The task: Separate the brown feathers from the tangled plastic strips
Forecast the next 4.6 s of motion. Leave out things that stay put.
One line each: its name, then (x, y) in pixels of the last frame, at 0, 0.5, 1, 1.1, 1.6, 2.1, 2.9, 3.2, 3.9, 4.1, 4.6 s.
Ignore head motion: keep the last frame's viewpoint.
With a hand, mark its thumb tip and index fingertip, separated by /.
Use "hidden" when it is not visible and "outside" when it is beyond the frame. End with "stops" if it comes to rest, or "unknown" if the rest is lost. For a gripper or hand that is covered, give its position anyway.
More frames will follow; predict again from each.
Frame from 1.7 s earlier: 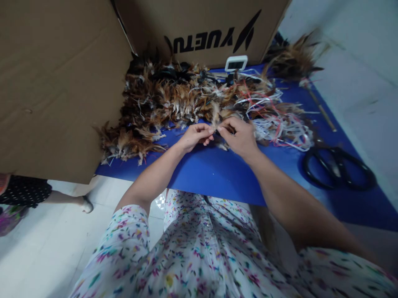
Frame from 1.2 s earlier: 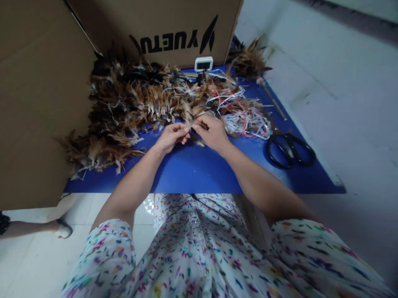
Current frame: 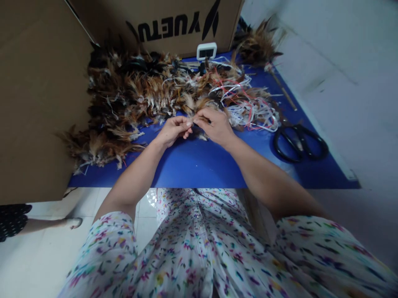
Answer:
light brown feather tuft: (192, 111) (192, 110) (192, 108) (192, 108) (189, 100) (177, 94) (168, 92) (162, 89) (202, 109) (199, 108) (190, 102)
left hand: (197, 123)/(189, 127) (197, 123)/(190, 126) (197, 121)/(190, 126) (197, 122)/(190, 126) (187, 115)/(181, 119) (176, 106)/(171, 112) (169, 100)/(166, 108) (164, 96)/(161, 106) (198, 125)/(192, 128) (195, 124)/(189, 127) (189, 118)/(182, 121)
right hand: (195, 120)/(196, 123) (195, 119)/(197, 121) (194, 120)/(195, 121) (194, 118)/(196, 120) (212, 98)/(214, 98) (216, 118)/(211, 119) (233, 109)/(229, 110) (248, 101)/(246, 98) (190, 126)/(195, 127) (204, 107)/(211, 121) (242, 73)/(235, 93)

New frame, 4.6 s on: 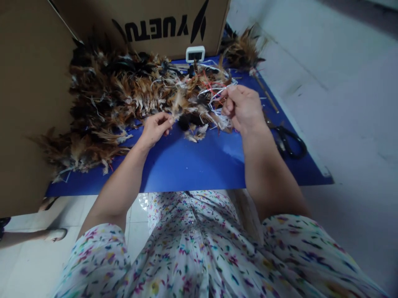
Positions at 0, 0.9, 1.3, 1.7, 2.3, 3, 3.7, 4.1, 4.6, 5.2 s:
light brown feather tuft: (178, 104) (156, 87) (158, 88) (157, 88) (174, 101) (182, 106) (186, 106) (184, 107) stops
left hand: (178, 120)/(171, 123) (156, 102)/(153, 110) (160, 103)/(155, 111) (160, 105)/(154, 112) (177, 116)/(170, 120) (186, 121)/(180, 125) (187, 123)/(180, 125) (187, 122)/(179, 126) (187, 123)/(180, 127) (184, 121)/(177, 126)
right hand: (228, 77)/(222, 96) (208, 111)/(199, 110) (216, 102)/(212, 103) (227, 86)/(229, 92) (193, 118)/(196, 120) (187, 123)/(190, 126) (186, 124)/(190, 126) (185, 125)/(188, 127) (188, 125)/(190, 128) (190, 126)/(187, 128)

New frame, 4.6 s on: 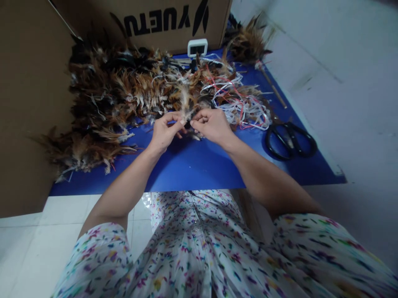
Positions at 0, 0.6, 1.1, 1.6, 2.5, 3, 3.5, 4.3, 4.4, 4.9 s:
light brown feather tuft: (185, 103) (183, 102) (191, 108) (198, 118) (184, 99) (189, 97) stops
left hand: (189, 121)/(182, 125) (186, 119)/(179, 124) (178, 126)/(180, 128) (186, 126)/(187, 129) (176, 118)/(176, 124) (187, 119)/(183, 119) (183, 117)/(179, 115) (184, 116)/(181, 121) (180, 113)/(180, 119) (185, 116)/(181, 123)
right hand: (190, 123)/(192, 126) (192, 124)/(190, 126) (188, 121)/(186, 124) (184, 114)/(187, 114) (179, 112)/(182, 115) (180, 109)/(190, 112) (179, 111)/(191, 113) (179, 111)/(190, 114) (179, 110)/(190, 114) (179, 114)/(189, 116)

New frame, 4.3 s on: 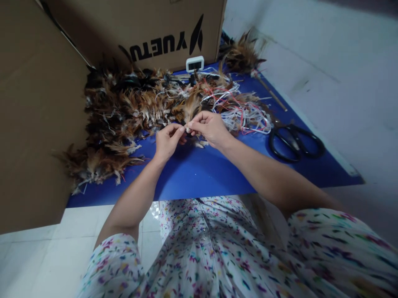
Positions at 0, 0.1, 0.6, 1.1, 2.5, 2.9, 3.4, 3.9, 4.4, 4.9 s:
light brown feather tuft: (191, 111) (191, 110) (190, 111) (189, 117) (185, 124) (187, 126) (189, 128) (189, 130) (192, 137) (193, 138)
left hand: (187, 127)/(185, 131) (183, 124)/(184, 130) (188, 127)/(184, 133) (185, 128)/(183, 131) (183, 124)/(179, 129) (188, 129)/(184, 131) (193, 133)/(183, 133) (193, 133)/(186, 133) (195, 135)/(189, 136) (195, 138)/(189, 137)
right hand: (182, 123)/(192, 125) (182, 122)/(193, 124) (182, 125)/(191, 126) (182, 130)/(191, 129) (183, 133)/(189, 128) (188, 131)/(191, 126) (191, 132)/(193, 124) (192, 130)/(192, 129) (191, 128)/(189, 133) (190, 129)/(187, 132)

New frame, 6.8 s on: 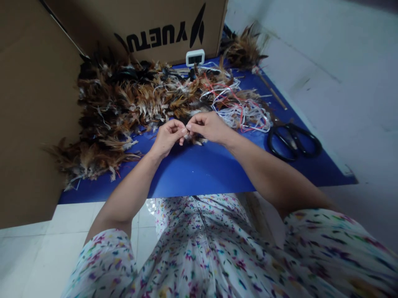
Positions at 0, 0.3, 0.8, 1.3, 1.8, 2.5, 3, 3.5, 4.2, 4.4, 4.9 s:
left hand: (191, 130)/(184, 130) (191, 128)/(183, 129) (190, 128)/(180, 130) (188, 131)/(178, 127) (186, 129)/(178, 127) (184, 127)/(176, 126) (184, 126)/(174, 124) (186, 125)/(174, 124) (185, 124)/(172, 123) (184, 123)/(171, 123) (182, 123)/(173, 121)
right hand: (183, 127)/(189, 131) (185, 125)/(190, 129) (186, 129)/(189, 133) (188, 136)/(183, 128) (187, 131)/(185, 129) (185, 127)/(188, 128) (184, 127)/(185, 129) (187, 127)/(188, 129) (190, 123)/(191, 126) stops

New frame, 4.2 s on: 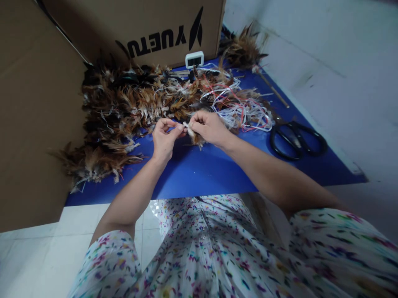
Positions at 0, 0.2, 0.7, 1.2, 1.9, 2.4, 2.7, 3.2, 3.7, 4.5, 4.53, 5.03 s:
light brown feather tuft: (193, 135) (194, 135) (193, 136) (189, 139) (174, 111) (158, 102) (150, 94) (55, 140) (45, 138) (65, 128) (72, 128) (105, 133)
left hand: (185, 126)/(172, 125) (184, 125)/(172, 125) (182, 125)/(174, 123) (188, 126)/(183, 129) (157, 112)/(155, 118) (158, 117)/(153, 118) (145, 111)/(140, 109) (53, 159)/(49, 156) (46, 156)/(37, 156) (87, 143)/(80, 150) (92, 144)/(83, 150) (106, 150)/(97, 151)
right hand: (190, 125)/(191, 127) (191, 125)/(191, 127) (191, 126)/(190, 129) (189, 130)/(190, 132) (190, 124)/(191, 123) (179, 155)/(178, 153) (179, 154)/(179, 152) (179, 154)/(178, 153) (167, 139)/(154, 125) (176, 113)/(180, 125) (178, 109)/(181, 122) (173, 119)/(178, 128)

